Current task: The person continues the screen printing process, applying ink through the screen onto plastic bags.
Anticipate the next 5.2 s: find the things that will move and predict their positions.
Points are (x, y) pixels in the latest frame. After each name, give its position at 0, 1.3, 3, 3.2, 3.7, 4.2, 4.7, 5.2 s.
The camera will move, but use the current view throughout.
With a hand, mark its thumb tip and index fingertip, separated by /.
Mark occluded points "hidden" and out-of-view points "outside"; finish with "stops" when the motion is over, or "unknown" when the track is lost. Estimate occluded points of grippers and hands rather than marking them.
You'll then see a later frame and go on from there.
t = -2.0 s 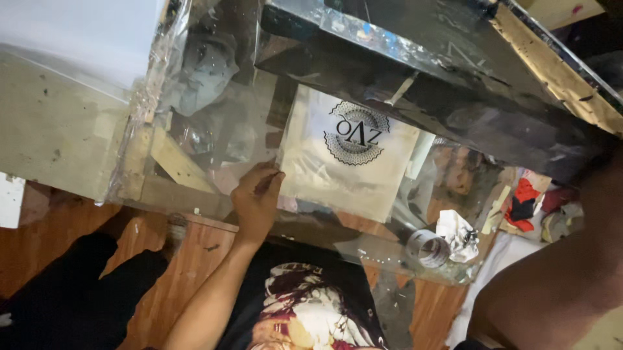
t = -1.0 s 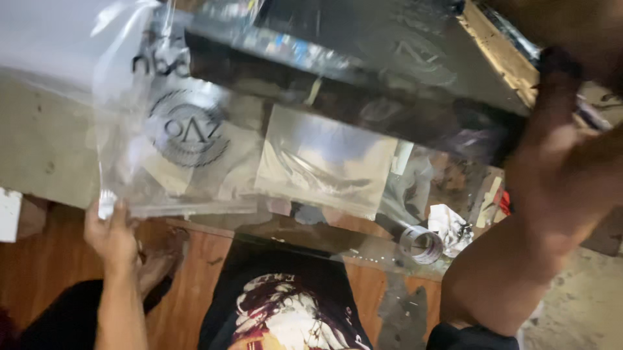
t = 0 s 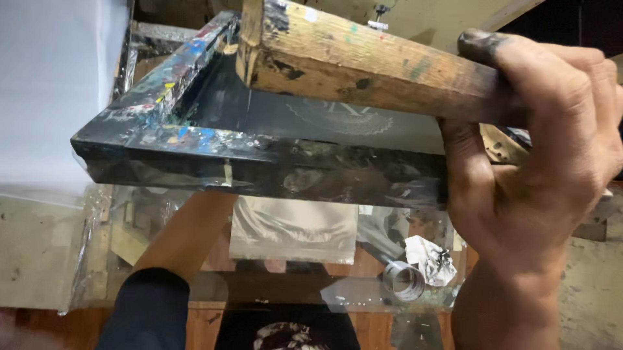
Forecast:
wooden squeegee: (389, 70) (380, 63) (346, 67) (362, 93) (367, 168) (344, 199) (321, 52) (316, 151)
paint-spattered printing screen frame: (326, 112) (348, 118) (358, 121) (335, 134) (311, 148) (300, 153) (304, 153) (305, 145)
clear plastic bag: (295, 222) (298, 225) (301, 235) (297, 231) stops
left hand: (226, 127)/(234, 123) (219, 109)/(229, 103) (251, 211)/(236, 187) (259, 228)/(237, 209) (256, 238)/(238, 220) (257, 293)/(237, 292) (259, 283)/(249, 285) (256, 283)/(239, 291)
right hand: (460, 91)/(496, 53) (462, 118)/(495, 59) (458, 113)/(471, 64) (441, 130)/(465, 95) (417, 203)/(428, 170) (360, 226)/(350, 199) (329, 77)/(318, 50) (326, 167)/(312, 148)

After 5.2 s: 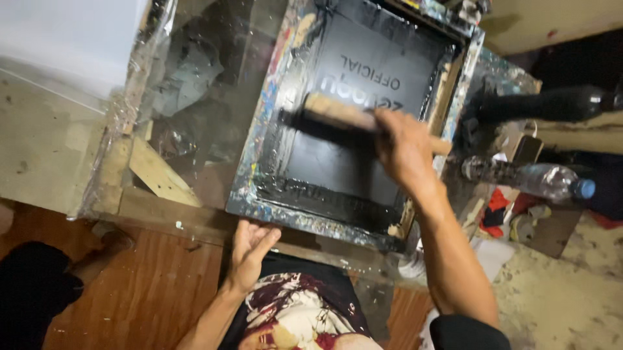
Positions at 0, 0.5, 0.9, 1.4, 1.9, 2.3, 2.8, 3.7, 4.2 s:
wooden squeegee: (376, 123) (354, 197) (349, 185) (395, 46) (395, 185) (536, 163) (621, 100) (592, 103) (434, 204)
paint-spattered printing screen frame: (358, 112) (360, 116) (362, 112) (355, 113) (361, 109) (390, 111) (416, 104) (417, 111) (374, 127)
clear plastic bag: (320, 197) (320, 197) (320, 197) (320, 197) (320, 197) (320, 197) (333, 155) (298, 161) (161, 170)
left hand: (276, 239)/(257, 242) (273, 227)/(263, 216) (273, 227)/(266, 218) (272, 228)/(260, 245) (283, 264)/(258, 253) (281, 219)/(266, 187) (271, 198)/(269, 189) (214, 206)/(203, 193) (247, 259)/(223, 227)
right hand: (381, 142)/(373, 119) (356, 214)/(352, 187) (349, 195)/(344, 175) (389, 71)/(398, 29) (415, 204)/(413, 178) (543, 205)/(594, 202) (596, 176)/outside (586, 175)/outside (460, 232)/(486, 228)

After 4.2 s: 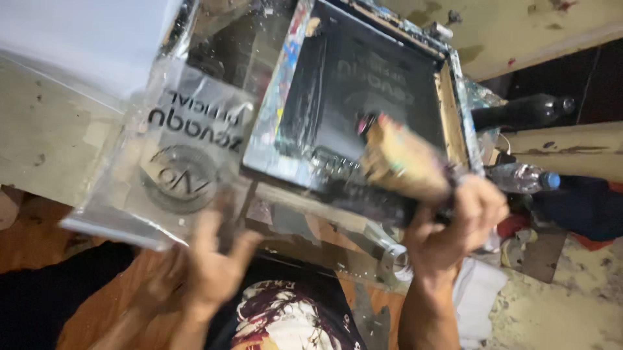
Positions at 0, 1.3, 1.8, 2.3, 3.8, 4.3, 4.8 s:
wooden squeegee: (419, 170) (356, 175) (342, 187) (367, 96) (529, 26) (570, 45) (538, 73)
paint-spattered printing screen frame: (365, 107) (353, 125) (349, 124) (349, 120) (419, 91) (417, 74) (418, 81)
clear plastic bag: (311, 209) hidden hidden hidden (327, 153) (333, 152) (227, 155)
left hand: (251, 237)/(230, 207) (281, 238)/(268, 229) (279, 233)/(269, 223) (281, 236)/(270, 234) (266, 190)/(264, 186) (261, 195)/(255, 188) (153, 220)/(131, 214)
right hand: (442, 194)/(462, 183) (359, 190)/(348, 166) (342, 206)/(337, 178) (364, 119)/(366, 82) (541, 162)/(557, 122) (577, 88)/(592, 83) (536, 113)/(604, 91)

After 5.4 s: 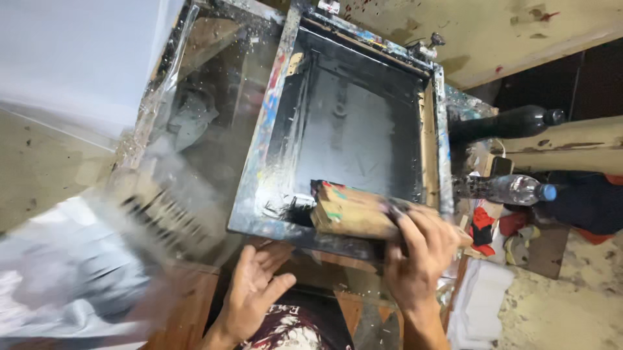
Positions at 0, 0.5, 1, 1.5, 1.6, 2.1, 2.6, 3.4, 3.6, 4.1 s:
wooden squeegee: (385, 218) (376, 73) (355, 156) (334, 216) (336, 217) (343, 164) (369, 68) (486, 124) (501, 108) (516, 61)
paint-spattered printing screen frame: (350, 141) (338, 140) (346, 148) (343, 143) (345, 141) (342, 140) (336, 137) (366, 125) (390, 123) (400, 101)
clear plastic bag: (325, 195) (325, 195) (325, 195) (325, 195) (325, 195) (325, 195) (325, 195) (325, 195) (324, 177) (333, 168)
left hand: (292, 281)/(274, 255) (278, 268)/(258, 264) (276, 269)/(260, 256) (274, 260)/(263, 245) (275, 258)/(265, 245) (276, 259)/(267, 250) (276, 259)/(265, 261) (271, 237)/(246, 205) (269, 227)/(247, 204) (274, 220)/(273, 217)
right hand: (401, 232)/(403, 215) (378, 101)/(371, 66) (360, 176)/(348, 150) (340, 234)/(330, 205) (335, 235)/(330, 207) (343, 183)/(341, 153) (363, 95)/(368, 52) (495, 168)/(539, 164) (517, 145)/(534, 129) (545, 127)/(574, 97)

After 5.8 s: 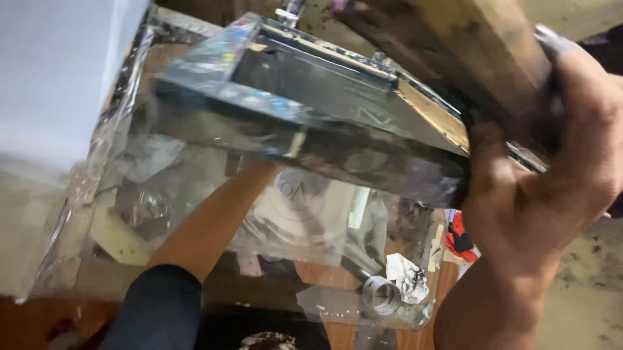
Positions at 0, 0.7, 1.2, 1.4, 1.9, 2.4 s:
wooden squeegee: (467, 58) (458, 44) (427, 56) (397, 112) (331, 257) (307, 265)
paint-spattered printing screen frame: (336, 112) (348, 112) (340, 116) (344, 123) (313, 166) (322, 171)
clear plastic bag: (297, 209) (304, 214) (301, 229) (304, 242) hidden hidden
left hand: (286, 134)/(293, 131) (287, 121)/(296, 124) (263, 159)/(281, 161) (244, 218)/(288, 209) (260, 307)/(253, 278) (254, 271)/(255, 259)
right hand: (486, 121)/(550, 55) (502, 106)/(564, 50) (489, 109)/(536, 65) (463, 154)/(496, 120) (339, 280)/(332, 261) (311, 289)/(304, 271)

